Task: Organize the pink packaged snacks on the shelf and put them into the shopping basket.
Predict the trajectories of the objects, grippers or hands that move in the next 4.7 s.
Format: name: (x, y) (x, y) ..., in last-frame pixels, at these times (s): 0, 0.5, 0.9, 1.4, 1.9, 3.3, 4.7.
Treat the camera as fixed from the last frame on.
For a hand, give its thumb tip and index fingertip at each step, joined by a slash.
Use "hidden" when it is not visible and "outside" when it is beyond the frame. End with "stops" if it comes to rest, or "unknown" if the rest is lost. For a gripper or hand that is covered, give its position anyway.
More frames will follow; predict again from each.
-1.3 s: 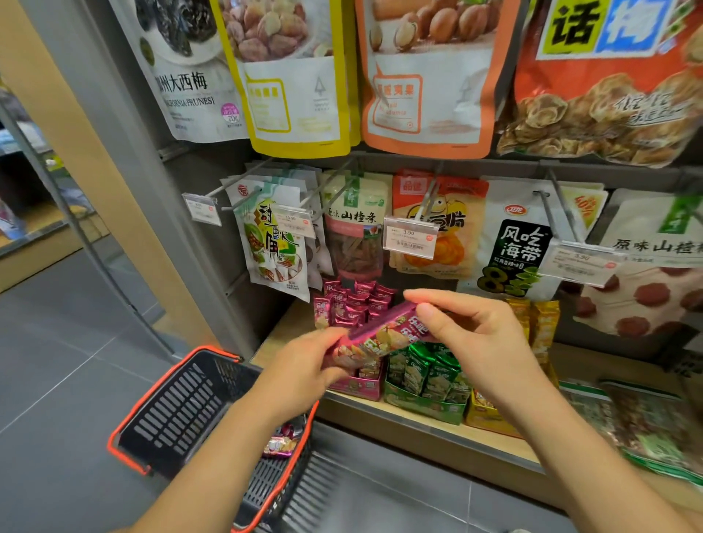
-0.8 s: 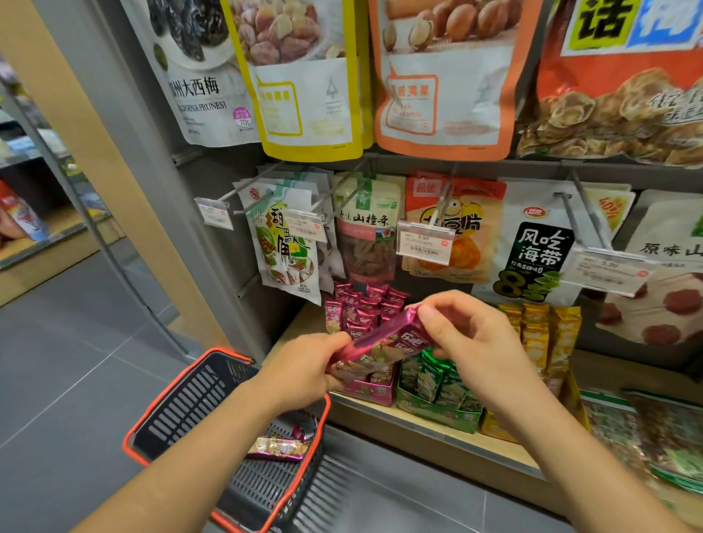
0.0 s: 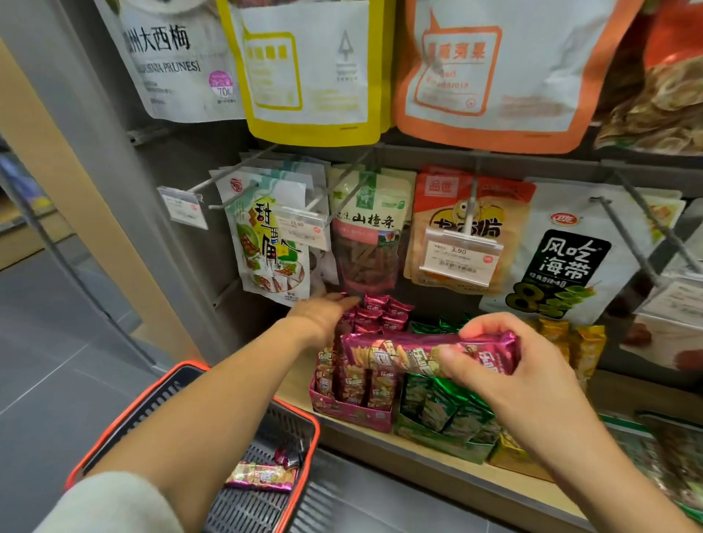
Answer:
pink snack bar packet: (428, 354) (422, 350) (417, 336) (377, 292) (346, 299) (342, 307) hidden
left hand: (333, 328)/(359, 292) (332, 353)/(340, 315) (332, 337)/(342, 294) (345, 334)/(345, 300) (335, 343)/(337, 320) (345, 352)/(338, 299) (364, 353)/(361, 311)
right hand: (442, 347)/(459, 333) (452, 335)/(467, 325) (454, 349)/(454, 308) (396, 315)/(395, 273) (344, 288)/(340, 278) (332, 308)/(326, 286) (373, 353)/(371, 320)

